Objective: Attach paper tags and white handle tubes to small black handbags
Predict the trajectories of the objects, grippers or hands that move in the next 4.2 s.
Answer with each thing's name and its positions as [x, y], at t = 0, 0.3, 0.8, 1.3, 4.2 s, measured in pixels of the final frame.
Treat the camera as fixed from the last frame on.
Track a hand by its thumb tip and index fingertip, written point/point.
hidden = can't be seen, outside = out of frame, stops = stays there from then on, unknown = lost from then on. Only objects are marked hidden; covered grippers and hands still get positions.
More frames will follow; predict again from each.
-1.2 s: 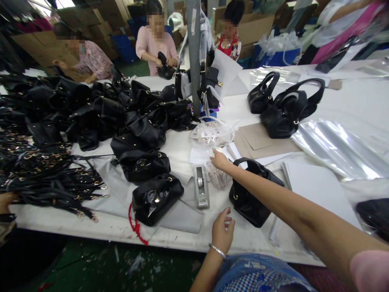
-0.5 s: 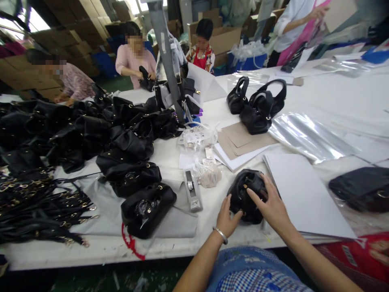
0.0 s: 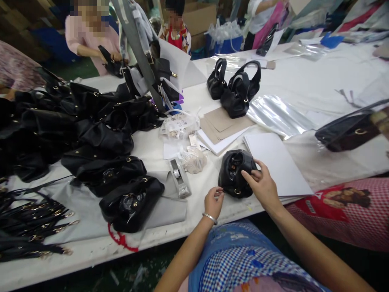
paper tag with string: [247, 163] hidden hidden hidden [229, 211]
left hand: [225, 195]/[224, 190] [233, 195]/[228, 190] [231, 197]/[224, 189] [220, 189]/[215, 184] [225, 216]/[225, 214]
right hand: [244, 172]/[250, 163] [245, 177]/[241, 173] [252, 181]/[252, 177] [251, 184]/[248, 189] [241, 219]/[240, 212]

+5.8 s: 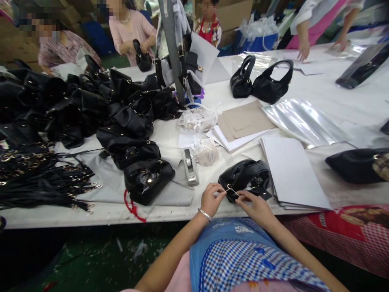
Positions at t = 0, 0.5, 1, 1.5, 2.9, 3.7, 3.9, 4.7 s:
paper tag with string: [230, 192] [235, 196] [233, 212] [235, 215] [235, 196] stops
left hand: [226, 193]/[226, 194] [231, 192]/[230, 193] [236, 198]/[232, 199] [234, 200]/[229, 200] [236, 195]/[230, 190] [235, 193]/[230, 189] stops
right hand: [238, 201]/[236, 194] [241, 207]/[239, 203] [242, 202]/[240, 198] [239, 209]/[234, 200] [240, 199]/[238, 197] [240, 198]/[238, 197] stops

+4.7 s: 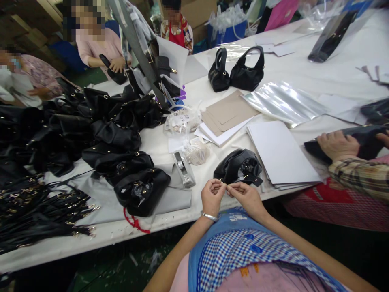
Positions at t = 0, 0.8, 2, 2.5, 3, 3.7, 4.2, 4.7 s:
small black handbag: [239, 167] [239, 167] [242, 167] [243, 170] [244, 177] [243, 174] [245, 175] [242, 173]
paper tag with string: [226, 187] [224, 191] [247, 170] [246, 173] [241, 178] [242, 174] hidden hidden
left hand: [225, 185]/[222, 183] [229, 193]/[222, 183] [240, 193]/[238, 180] [237, 181]/[237, 172] [230, 185]/[228, 183] [241, 186]/[243, 176] [242, 180]/[242, 177] [237, 171]/[237, 172]
right hand: [229, 188]/[228, 188] [235, 190]/[232, 191] [256, 170]/[250, 167] [256, 171]/[253, 170] [252, 176]/[252, 177] [249, 178]/[243, 170] [257, 191]/[259, 199] [252, 194]/[252, 203]

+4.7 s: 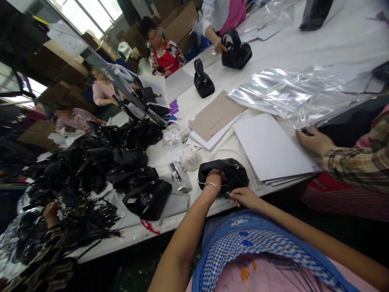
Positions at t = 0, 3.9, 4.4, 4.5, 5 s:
small black handbag: [224, 176] [221, 184] [220, 182] [220, 181] [224, 175]
right hand: [229, 195]/[233, 203] [221, 184]/[221, 193] [234, 194]/[232, 195] [232, 192]/[234, 188] [234, 184]/[237, 179]

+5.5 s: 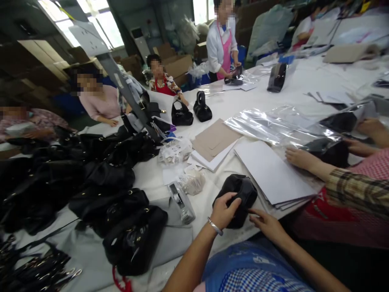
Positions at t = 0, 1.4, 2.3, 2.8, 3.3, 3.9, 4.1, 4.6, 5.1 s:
clear plastic bag of tag strings: [193, 180] [195, 185] [197, 188] [205, 183] [203, 197] [203, 203] stops
left hand: [239, 199]/[241, 196] [200, 174]/[194, 168] [200, 178]/[198, 173] [201, 184]/[203, 180] [207, 189]/[207, 186] [196, 173]/[195, 174] [202, 176]/[200, 176] [192, 167]/[192, 172] [190, 176]/[190, 175]
right hand: [249, 216]/[245, 211] [255, 231]/[250, 227] unknown

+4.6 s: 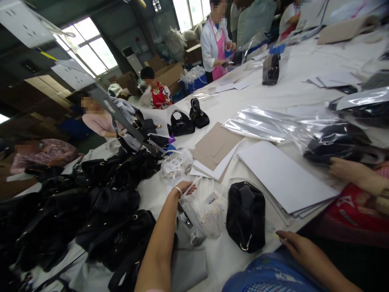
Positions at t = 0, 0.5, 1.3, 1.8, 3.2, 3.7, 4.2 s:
white handle tube: [189, 188] [190, 192] [209, 183] stops
white handle tube: [254, 183] [254, 183] [254, 183] [260, 201] [252, 242] [250, 236] [246, 219]
left hand: [195, 181]/[195, 187] [193, 194]/[194, 193] [228, 190]/[227, 189] [236, 204]/[232, 199] [252, 208]/[249, 208] [250, 206]/[245, 203] unknown
right hand: [280, 239]/[274, 235] [285, 224]/[280, 217] [275, 215]/[274, 208] [275, 217]/[273, 214] outside/[295, 291] outside/[284, 280] [271, 238]/[264, 239]

